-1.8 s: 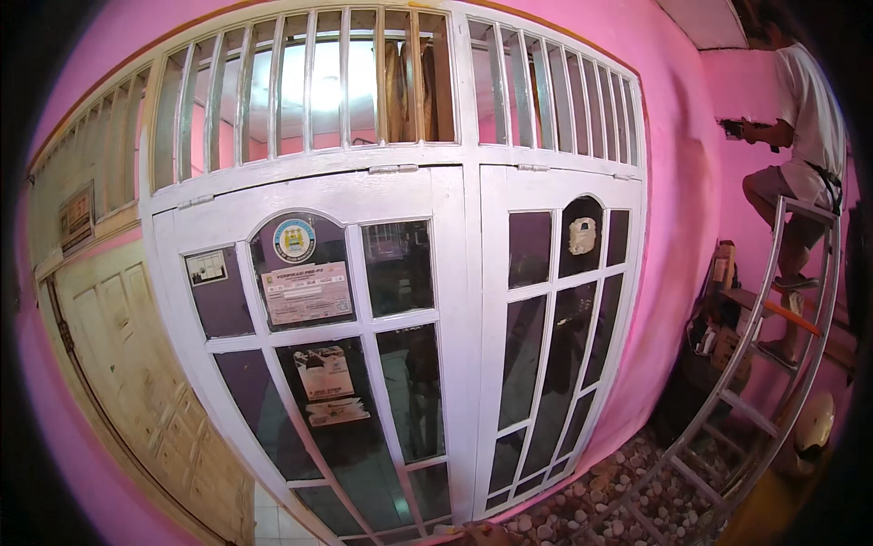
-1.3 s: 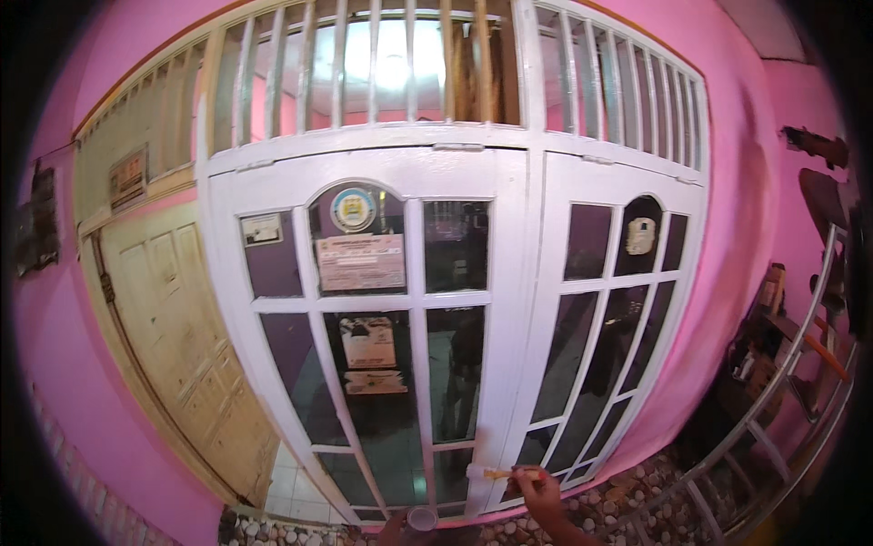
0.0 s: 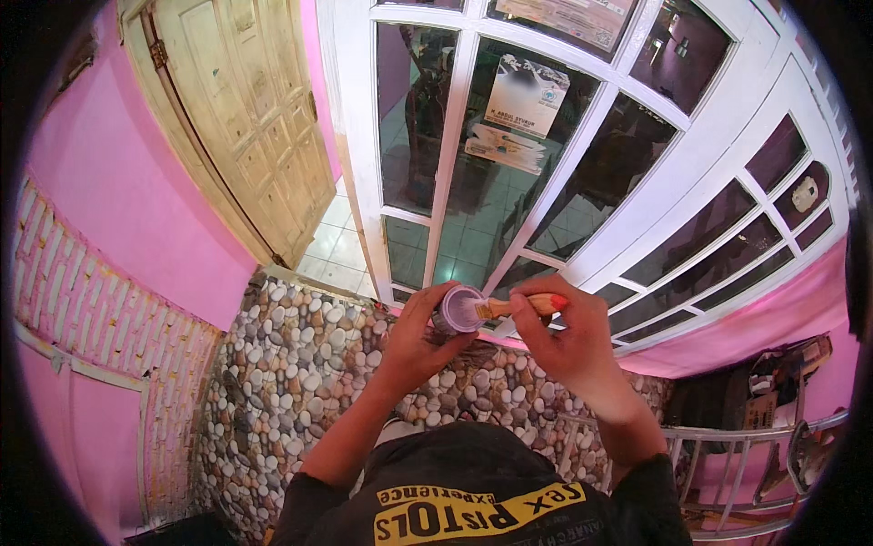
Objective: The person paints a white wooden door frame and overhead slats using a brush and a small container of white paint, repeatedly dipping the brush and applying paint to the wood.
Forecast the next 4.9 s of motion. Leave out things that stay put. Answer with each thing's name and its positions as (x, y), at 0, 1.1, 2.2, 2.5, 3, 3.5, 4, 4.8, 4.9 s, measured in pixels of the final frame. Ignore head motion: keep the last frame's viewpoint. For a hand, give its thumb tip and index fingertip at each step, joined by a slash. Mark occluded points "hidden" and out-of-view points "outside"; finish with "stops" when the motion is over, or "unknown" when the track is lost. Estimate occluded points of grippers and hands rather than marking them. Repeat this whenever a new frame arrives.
wooden paintbrush with red tip: (507, 307) (497, 272) hidden hidden hidden hidden hidden hidden hidden
small plastic paint cup: (460, 311) (433, 278) (472, 232) (469, 227) (469, 220) hidden hidden hidden hidden
left hand: (472, 336)/(454, 285) (442, 305)/(430, 256) (485, 249)/(471, 215) (478, 251)/(464, 214) (475, 248)/(463, 210) (469, 245)/(452, 212) (467, 240)/(452, 206) stops
right hand: (519, 303)/(521, 295) (545, 253)/(529, 258) unknown

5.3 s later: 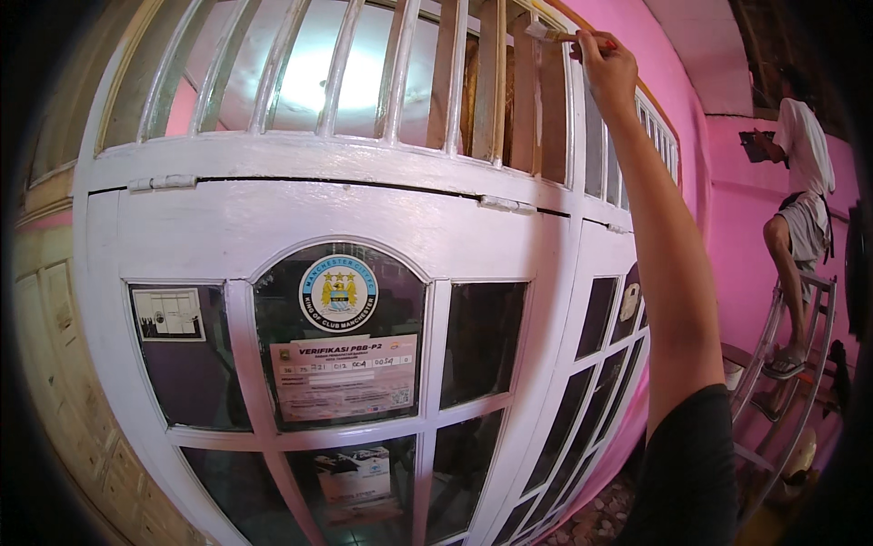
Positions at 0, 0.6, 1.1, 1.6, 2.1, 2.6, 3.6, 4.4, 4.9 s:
wooden paintbrush with red tip: (566, 38) (576, 73) (579, 132) (586, 159) (595, 154) (563, 130) (556, 56) (562, 28) (568, 23)
right hand: (583, 32)/(582, 36) (602, 73)/(593, 76) (604, 124)/(597, 127) (607, 147)/(598, 151) (607, 139)/(603, 144) (567, 112)/(580, 128) (563, 34)/(572, 47) (573, 11)/(579, 20) (594, 15)/(589, 25)

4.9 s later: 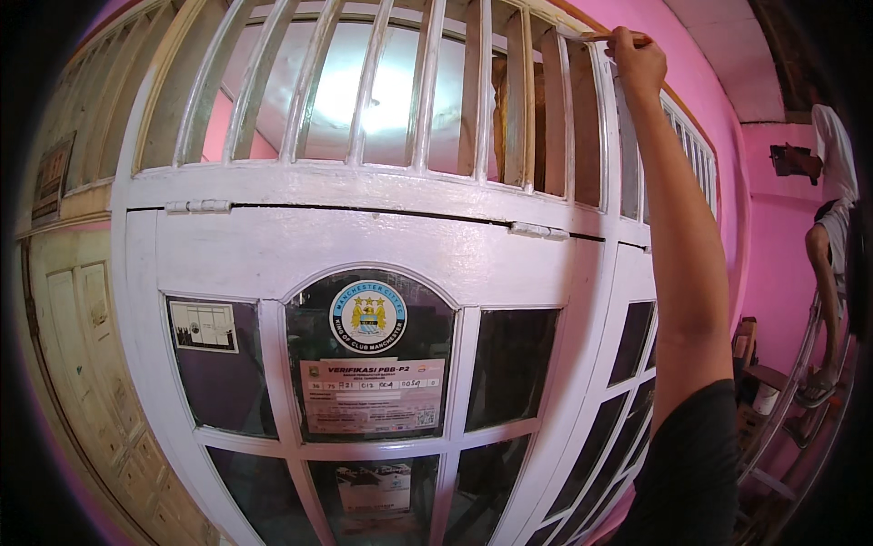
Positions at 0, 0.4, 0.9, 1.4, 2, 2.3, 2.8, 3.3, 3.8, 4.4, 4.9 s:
wooden paintbrush with red tip: (597, 37) (598, 32) (589, 24) (593, 59) (610, 141) (609, 155) (627, 122) (598, 147) (592, 71) (595, 24) (605, 83)
right hand: (621, 27)/(619, 37) (618, 23)/(614, 33) (609, 10)/(609, 22) (602, 29)/(611, 48) (624, 107)/(628, 129) (624, 125)/(626, 144) (639, 102)/(641, 115) (603, 120)/(617, 135) (596, 50)/(609, 62) (601, 16)/(607, 25) (616, 57)/(619, 80)

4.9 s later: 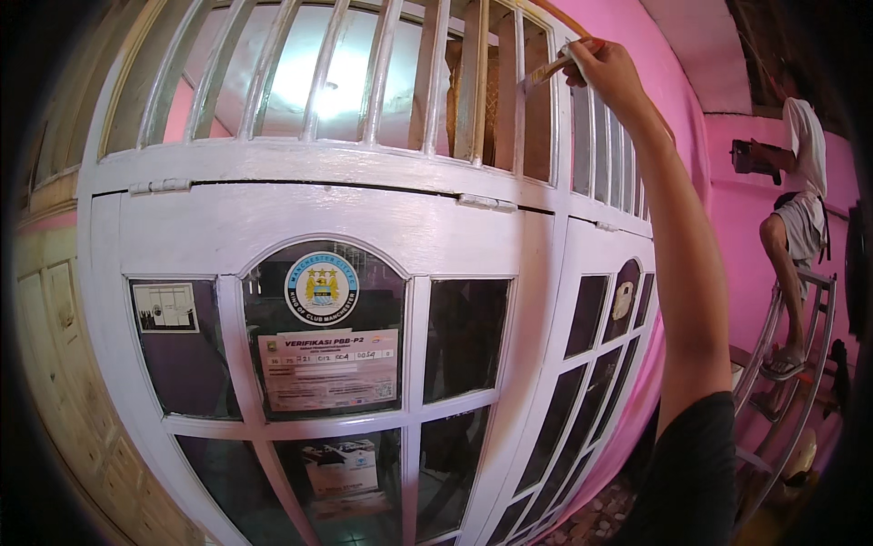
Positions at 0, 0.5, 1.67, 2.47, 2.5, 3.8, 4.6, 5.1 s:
wooden paintbrush with red tip: (557, 66) (577, 124) (456, 539) (436, 541) (440, 538) (595, 310) (571, 88) (566, 67)
left hand: outside outside outside/(392, 542) outside/(392, 541) outside/(392, 541) outside outside outside
right hand: (569, 42)/(571, 63) (606, 106)/(591, 113) (472, 530)/(474, 529) (441, 534)/(442, 531) (446, 530)/(445, 528) (647, 303)/(630, 308) (576, 78)/(584, 78) (574, 60)/(577, 61)

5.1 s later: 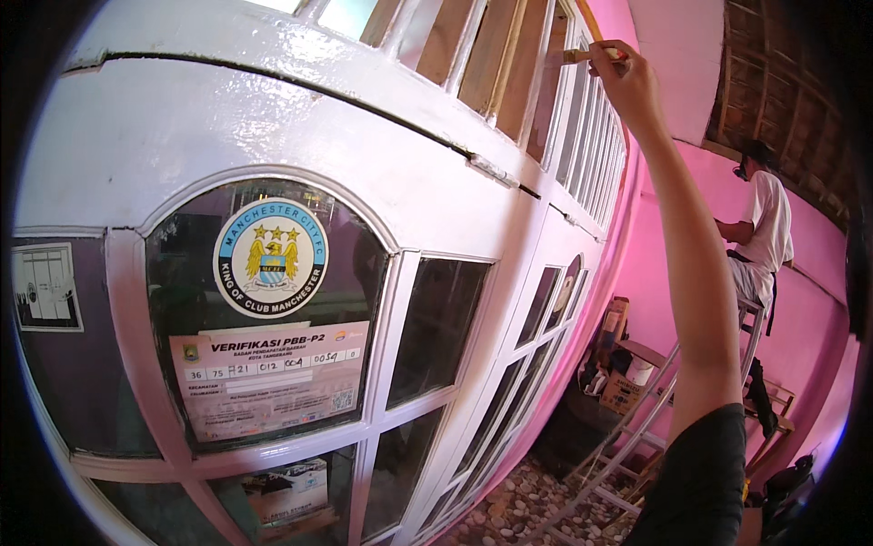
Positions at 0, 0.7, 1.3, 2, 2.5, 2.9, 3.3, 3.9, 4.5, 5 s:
wooden paintbrush with red tip: (581, 56) (575, 38) (584, 27) (583, 34) (570, 83) (556, 122) (558, 85) (538, 70) (546, 32) (544, 18)
right hand: (595, 52)/(593, 54) (590, 28)/(592, 31) (598, 11)/(600, 14) (601, 22)/(601, 27) (584, 67)/(586, 74) (568, 93)/(569, 98) (561, 76)/(561, 79) (543, 56)/(543, 56) (543, 31)/(544, 30) (559, 13)/(557, 19)

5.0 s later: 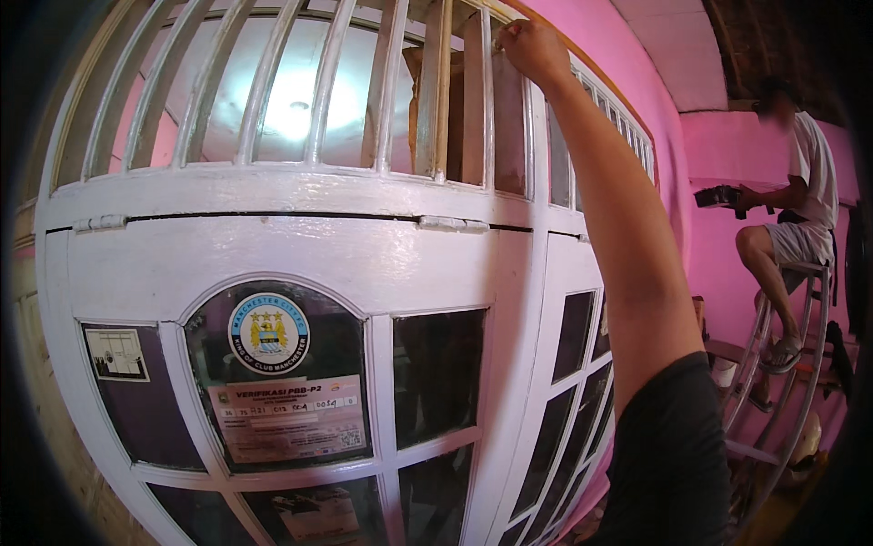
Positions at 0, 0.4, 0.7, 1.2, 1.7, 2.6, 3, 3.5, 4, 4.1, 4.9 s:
wooden paintbrush with red tip: (501, 41) (511, 41) (517, 39) (519, 31) (517, 40) (518, 147) (532, 157) (555, 159) (526, 151) (540, 120) (528, 37)
right hand: (510, 30)/(514, 36) (518, 27)/(522, 32) (523, 24)/(531, 32) (524, 18)/(533, 23) (523, 25)/(535, 32) (516, 141)/(524, 147) (539, 155)/(540, 162) (558, 147)/(558, 154) (534, 130)/(536, 139) (549, 108)/(549, 114) (537, 25)/(543, 29)

